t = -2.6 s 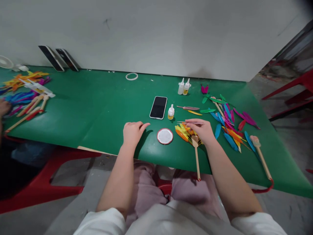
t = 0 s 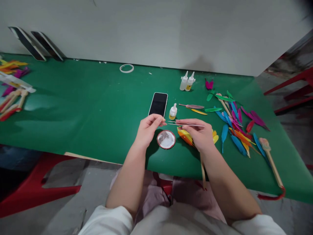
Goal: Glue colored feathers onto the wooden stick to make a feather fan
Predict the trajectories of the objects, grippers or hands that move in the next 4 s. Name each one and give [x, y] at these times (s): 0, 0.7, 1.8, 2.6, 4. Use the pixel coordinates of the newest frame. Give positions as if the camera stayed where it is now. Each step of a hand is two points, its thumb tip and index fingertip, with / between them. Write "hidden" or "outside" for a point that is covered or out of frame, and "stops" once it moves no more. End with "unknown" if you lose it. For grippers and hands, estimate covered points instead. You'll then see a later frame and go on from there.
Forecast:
pink tweezers: [185, 125] [184, 122] [183, 123] [236, 140] hidden
yellow-orange feather fan: [191, 140] [191, 140] [191, 140] [191, 140] [229, 128]
left hand: [163, 117]/[164, 121] [171, 128]/[171, 128] [167, 126]/[169, 122] [149, 119]/[152, 120] [170, 146]/[162, 126]
right hand: [181, 126]/[180, 122] [185, 121]/[182, 124] [181, 123]/[180, 122] [233, 129]/[226, 136] [233, 148]/[239, 157]

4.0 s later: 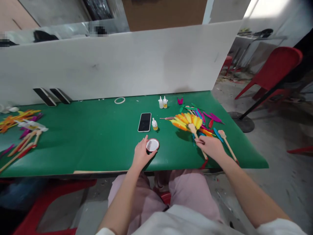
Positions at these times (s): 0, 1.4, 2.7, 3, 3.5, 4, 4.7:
round red-rimmed dish: [153, 145] [157, 110] [157, 113] stops
yellow-orange feather fan: [192, 127] [209, 110] stops
wooden stick with red tassel: [228, 146] [228, 146] [227, 142] [229, 144] [199, 143] [171, 151] [169, 149]
left hand: [155, 150]/[147, 136] [159, 112]/[154, 104] [163, 134]/[163, 139] [168, 138]/[167, 146] [171, 139]/[172, 142] [168, 141]/[170, 140] [172, 146]/[173, 141]
right hand: [196, 140]/[202, 146] [178, 113]/[177, 112] [227, 146]/[229, 147] [228, 147]/[232, 150] [202, 151]/[202, 152] [172, 159]/[170, 158] [173, 143]/[174, 145]

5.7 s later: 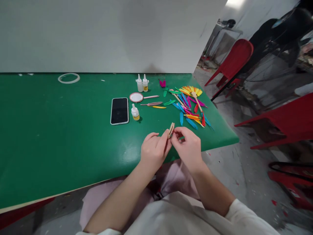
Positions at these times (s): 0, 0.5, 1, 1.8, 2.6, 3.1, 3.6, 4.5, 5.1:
wooden stick with red tassel: [169, 136] [164, 148] [167, 142] [163, 155] [153, 143] [148, 144] [151, 144] stops
left hand: [169, 139]/[170, 131] [168, 140]/[171, 137] [169, 140]/[171, 135] [172, 141]/[175, 140] [161, 125]/[160, 134] [154, 122]/[149, 114] [158, 124]/[153, 117] [158, 126]/[154, 119] [159, 127]/[155, 120]
right hand: [174, 134]/[171, 133] [176, 137]/[175, 137] [176, 137]/[173, 140] [179, 139]/[178, 144] [190, 147]/[190, 153] [185, 119]/[188, 112] [184, 111]/[185, 108] [192, 102]/[192, 100] [204, 106]/[205, 107]

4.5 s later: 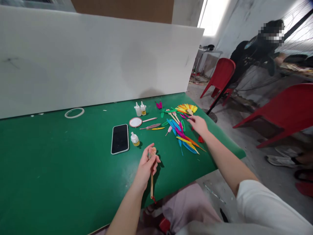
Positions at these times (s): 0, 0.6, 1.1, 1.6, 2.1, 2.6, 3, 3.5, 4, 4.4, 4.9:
wooden stick with red tassel: [152, 175] [152, 175] [152, 174] [153, 175] [153, 175] [154, 178] [157, 166] [159, 165] [156, 177] [154, 176] [161, 162]
left hand: [158, 152]/[154, 144] [159, 153]/[155, 145] [158, 152]/[155, 144] [158, 152]/[155, 145] [158, 151]/[155, 147] [156, 151]/[156, 149] [157, 152]/[159, 150] [159, 155]/[161, 151] [159, 154]/[159, 149] [150, 150]/[150, 150] [154, 152]/[149, 145]
right hand: [189, 120]/[189, 118] [202, 122]/[203, 122] [187, 121]/[188, 120] [184, 118]/[186, 117] [177, 121]/[180, 123] [168, 112]/[169, 111] [163, 104]/[163, 104] [155, 108]/[157, 105] [162, 121]/[160, 119] [164, 116]/[164, 115] [160, 109]/[159, 109]

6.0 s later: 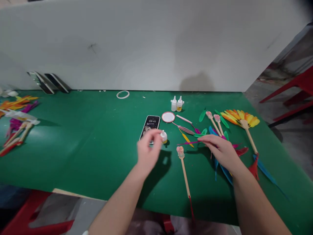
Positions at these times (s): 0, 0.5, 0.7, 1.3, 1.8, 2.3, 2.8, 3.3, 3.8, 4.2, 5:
magenta feather: [195, 143] [172, 145] [171, 146] [184, 140] [199, 146] [202, 146] [201, 146] [232, 160] [232, 149] [232, 142] [241, 151]
bunch of magenta feathers: [230, 145] [230, 145] [230, 145] [230, 145] [226, 148] [239, 142] [242, 137] [245, 148] [245, 151] [249, 152] [277, 162]
blue feather: hidden hidden hidden hidden hidden hidden hidden hidden hidden [209, 157] [210, 150]
left hand: [160, 134]/[161, 130] [180, 149]/[183, 154] [183, 154]/[185, 163] [183, 153]/[182, 154] [182, 152]/[178, 152] [182, 153]/[179, 153] [185, 153]/[180, 145] [201, 154]/[200, 146] [217, 147]/[210, 130] [208, 141]/[202, 125] [207, 157]/[204, 160]
right hand: [206, 141]/[197, 140] [198, 148]/[188, 147] [198, 148]/[187, 147] [263, 130]/[264, 127] [218, 146]/[222, 133] [235, 141]/[236, 132] [232, 132]/[229, 133] [234, 130]/[228, 128] [228, 138]/[230, 133] [227, 137]/[229, 128] [249, 126]/[241, 124]

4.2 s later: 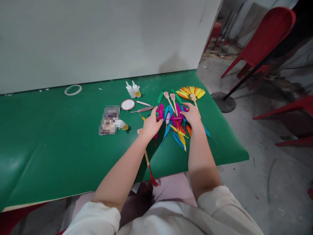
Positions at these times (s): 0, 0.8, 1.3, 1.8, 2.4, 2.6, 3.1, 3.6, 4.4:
magenta feather: [161, 112] [151, 116] stops
blue feather: [166, 132] [165, 126] [145, 124] [157, 127] [152, 124] [148, 122] [148, 119] [157, 122] [153, 122]
blue feather: hidden [186, 109] [183, 111] [173, 118] [162, 124] [162, 128] [159, 125] [160, 120] [160, 119]
left hand: [162, 119]/[157, 106] [162, 132]/[160, 136] [149, 132]/[147, 129] [158, 131]/[159, 128] [157, 129]/[156, 133] [153, 128]/[152, 129] [152, 124]/[151, 126] [160, 128]/[159, 129] [157, 126]/[156, 126]
right hand: [180, 112]/[182, 104] [189, 98]/[187, 98] [185, 98]/[184, 98] [172, 106]/[171, 105] [165, 110]/[165, 115] [164, 119]/[166, 120] [161, 127]/[161, 122] [156, 118]/[159, 114] [156, 116]/[160, 114]

